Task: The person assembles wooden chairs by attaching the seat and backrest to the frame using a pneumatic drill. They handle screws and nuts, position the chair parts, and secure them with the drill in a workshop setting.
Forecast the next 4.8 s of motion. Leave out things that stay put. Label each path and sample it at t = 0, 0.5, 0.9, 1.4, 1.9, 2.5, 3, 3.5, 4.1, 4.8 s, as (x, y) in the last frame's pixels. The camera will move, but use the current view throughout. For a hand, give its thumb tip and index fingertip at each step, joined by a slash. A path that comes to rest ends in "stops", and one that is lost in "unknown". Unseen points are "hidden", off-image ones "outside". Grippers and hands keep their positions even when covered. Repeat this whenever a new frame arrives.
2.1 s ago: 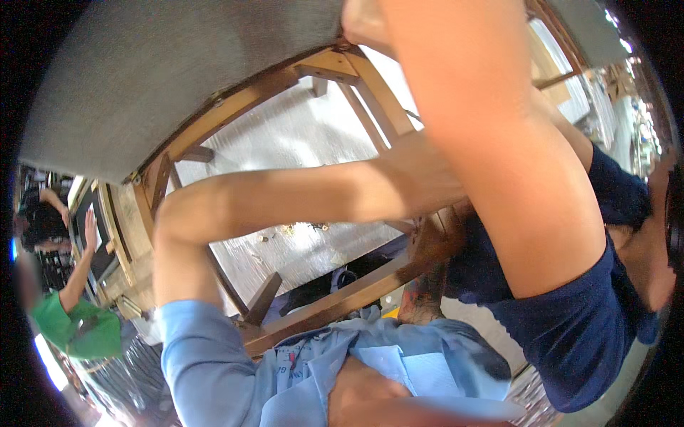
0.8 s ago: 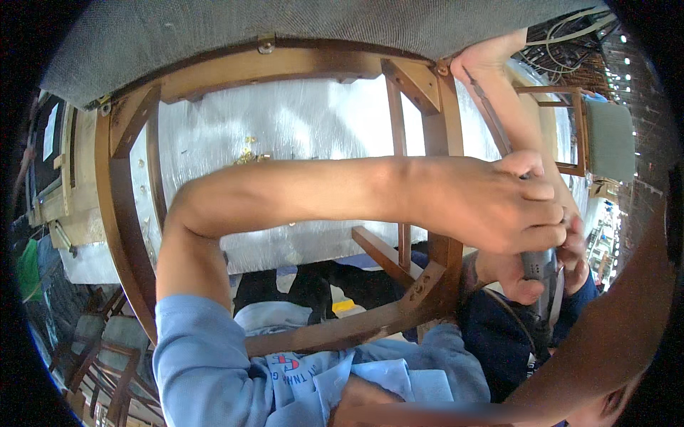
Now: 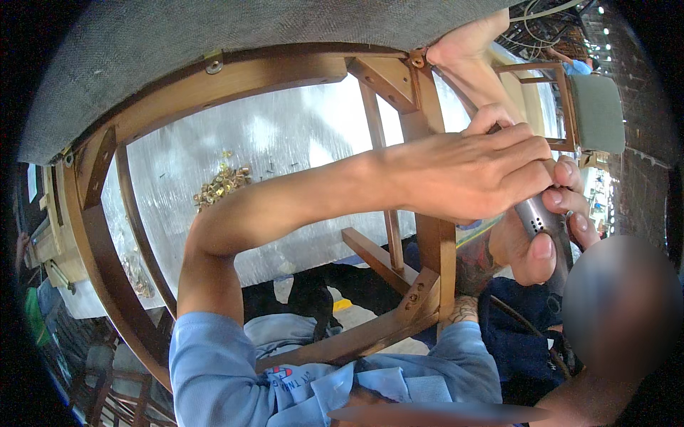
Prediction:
wooden chair with grey backrest: (219, 83) (219, 83) (219, 83) (219, 83) (219, 83) (228, 81) (216, 87) (213, 97) (205, 96) (186, 106)
grey pneumatic drill: (534, 217) (529, 210) (530, 203) (517, 252) (540, 210) (542, 221) (535, 184) (568, 159) (597, 116) (567, 69)
left hand: (514, 194)/(534, 179) (502, 191)/(542, 169) (507, 194)/(554, 159) (480, 221)/(503, 161) (443, 222)/(400, 170) (463, 231)/(437, 204) (461, 231)/(438, 202) (464, 232)/(435, 208) (464, 224)/(438, 204) (296, 166)/(296, 161)
right hand: (548, 281)/(585, 257) (549, 290)/(594, 257) (546, 285)/(596, 249) (525, 285)/(584, 245) (504, 270)/(567, 225) (517, 227)/(560, 187) (519, 195)/(562, 136) (561, 158)/(584, 89) (559, 105)/(562, 31) (488, 34)/outside

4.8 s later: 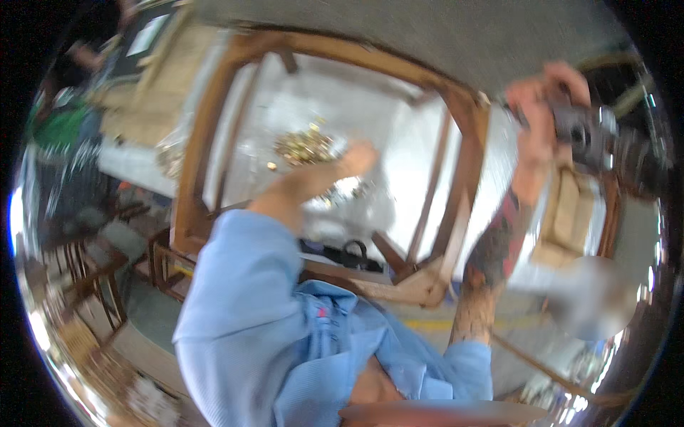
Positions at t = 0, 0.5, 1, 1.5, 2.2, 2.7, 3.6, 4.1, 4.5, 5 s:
wooden chair with grey backrest: (363, 59) (363, 59) (363, 59) (363, 59) (363, 59) (363, 59) (363, 59) (363, 59) (346, 91) (337, 107)
grey pneumatic drill: (572, 126) (613, 224) (589, 388) outside outside outside outside outside outside (554, 200)
small black screw: hidden hidden (428, 79) (407, 78) hidden hidden hidden hidden hidden hidden
left hand: (367, 167)/(369, 163) (402, 109)/(398, 109) (425, 48)/(413, 89) (403, 47)/(403, 98) (362, 31)/(383, 75) (406, 163)/(398, 171) (383, 192)/(377, 174) (383, 227)/(374, 206) (360, 289)/(349, 255) (360, 285)/(352, 255)
right hand: (526, 95)/(547, 69) (598, 174)/(611, 143) unknown

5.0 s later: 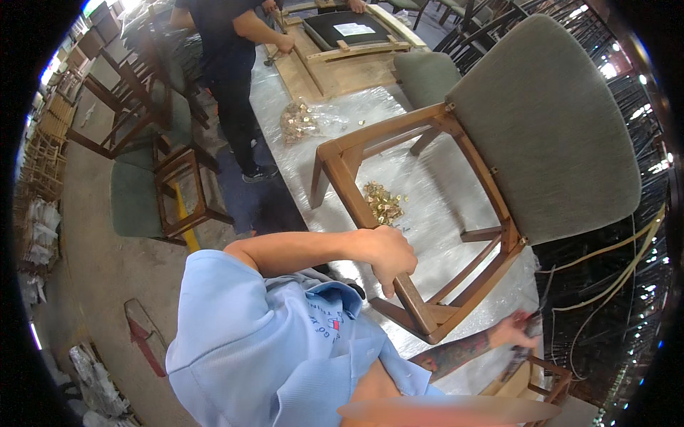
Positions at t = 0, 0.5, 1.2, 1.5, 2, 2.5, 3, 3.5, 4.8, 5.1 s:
wooden chair with grey backrest: (486, 176) (495, 166) (445, 65) (400, 37) (395, 40) (425, 50) (355, 58) stops
wooden chair with grey backrest: (556, 395) (556, 395) (556, 395) (556, 395) (556, 395) (556, 395) (532, 418) (547, 418) outside outside
grey pneumatic drill: (529, 336) (418, 307) stops
left hand: (386, 297)/(392, 275) (373, 273)/(382, 266) (335, 123)/(340, 122) (292, 73)/(304, 73) (290, 63)/(306, 52) (421, 144)/(430, 131) (411, 334)/(421, 325) (362, 265)/(364, 254) (525, 369)/(525, 359) (501, 383)/(502, 378)
right hand: (541, 335)/(538, 318) (444, 299)/(438, 294) (432, 190)/(426, 187) (407, 112)/(403, 111) (380, 180)/(378, 187) (458, 376)/(453, 374) (499, 416)/(489, 426) (493, 412)/(489, 414) outside outside

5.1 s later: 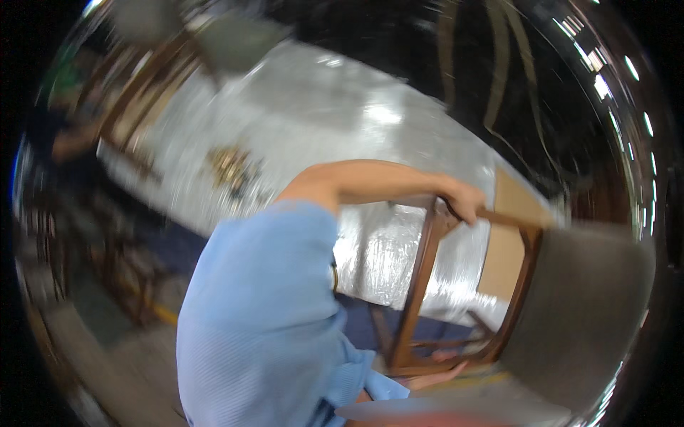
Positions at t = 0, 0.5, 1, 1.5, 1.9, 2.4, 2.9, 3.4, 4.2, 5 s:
wooden chair with grey backrest: (522, 290) (462, 304) (211, 90) (261, 79) (256, 80) (256, 76) (260, 85) (263, 86) (249, 101) (255, 75)
left hand: (467, 223)/(465, 217) (280, 230)/(291, 203) (138, 147)/(146, 148) (94, 145)/(100, 153) (188, 209)/(190, 215) (219, 181)/(216, 183) (196, 179)/(196, 185) (198, 177)/(207, 181) (227, 199)/(223, 202) (250, 212)/(253, 207)
right hand: (463, 354)/(462, 345) (437, 411)/(434, 386) (326, 166)/(318, 165) (321, 146)/(309, 144) (316, 145)/(304, 140) (314, 140)/(299, 138) (313, 138)/(298, 137) (314, 138)/(298, 138) (307, 135)/(295, 138) (289, 152)/(325, 149)

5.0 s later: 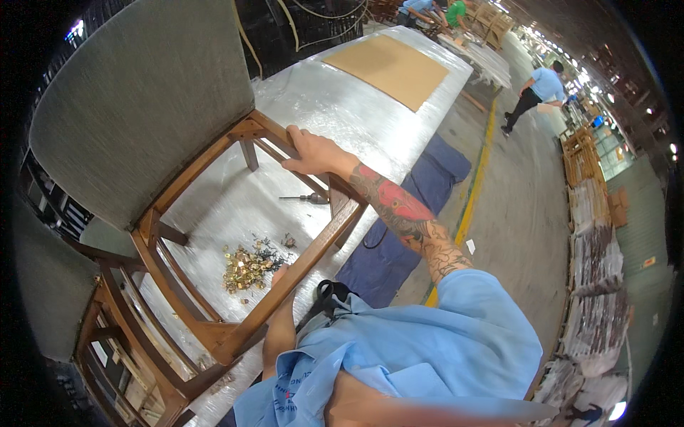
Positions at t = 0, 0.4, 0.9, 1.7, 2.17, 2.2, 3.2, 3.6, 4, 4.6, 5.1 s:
small brass bracket: hidden hidden (266, 269) (219, 144) (189, 157) (190, 156) (186, 166) stops
small brass bracket: hidden hidden hidden hidden hidden hidden (156, 256) (234, 129) (261, 115) (257, 108) (252, 111)
left hand: (290, 264)/(285, 261) (283, 260)/(280, 260) (259, 252)/(263, 253) (279, 332)/(280, 322) (225, 372)/(220, 368) (221, 371)/(216, 367) (157, 265)/(154, 258) (135, 241)/(134, 237) (136, 232)/(131, 236) (141, 230)/(138, 234) (125, 246)/(140, 243)
right hand: (285, 161)/(294, 137) (284, 157)/(292, 135) (255, 222)/(245, 206) (217, 149)/(216, 143) (187, 159)/(194, 154) (187, 159)/(195, 154) (168, 263)/(164, 256) (239, 129)/(239, 122) (265, 112)/(267, 109) (260, 105)/(268, 106) (258, 101)/(265, 109)

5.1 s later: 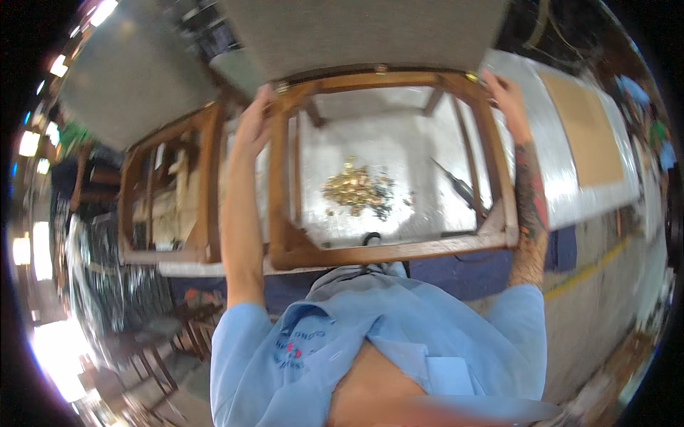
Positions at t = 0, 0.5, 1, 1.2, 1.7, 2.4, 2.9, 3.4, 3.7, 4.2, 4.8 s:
grey pneumatic drill: (463, 190) (463, 190) (461, 193) (463, 193) (461, 191) (470, 192) (550, 203) (577, 208) (508, 246) (305, 307) (273, 308)
few small black screws: hidden hidden hidden hidden hidden (380, 200) (388, 191) (354, 224) (326, 251) (270, 304) (246, 162)
left hand: (271, 89)/(288, 96) (283, 134)/(300, 138) (321, 277)/(327, 273) (393, 260)/(380, 259) (392, 216)/(379, 219) (378, 196)/(383, 202) (387, 189)/(387, 199) (380, 214)/(385, 210) (374, 269)/(382, 265) (267, 304)/(271, 300) (242, 168)/(252, 159)
right hand: (489, 76)/(487, 85) (496, 165)/(493, 168) (473, 202)/(473, 203) (469, 200)/(470, 200) (470, 206)/(470, 203) (491, 215)/(491, 206) (553, 178)/(539, 159) (582, 154)/(573, 131) (547, 173)/(534, 158) (447, 197)/(412, 205) (381, 267)/(355, 268)

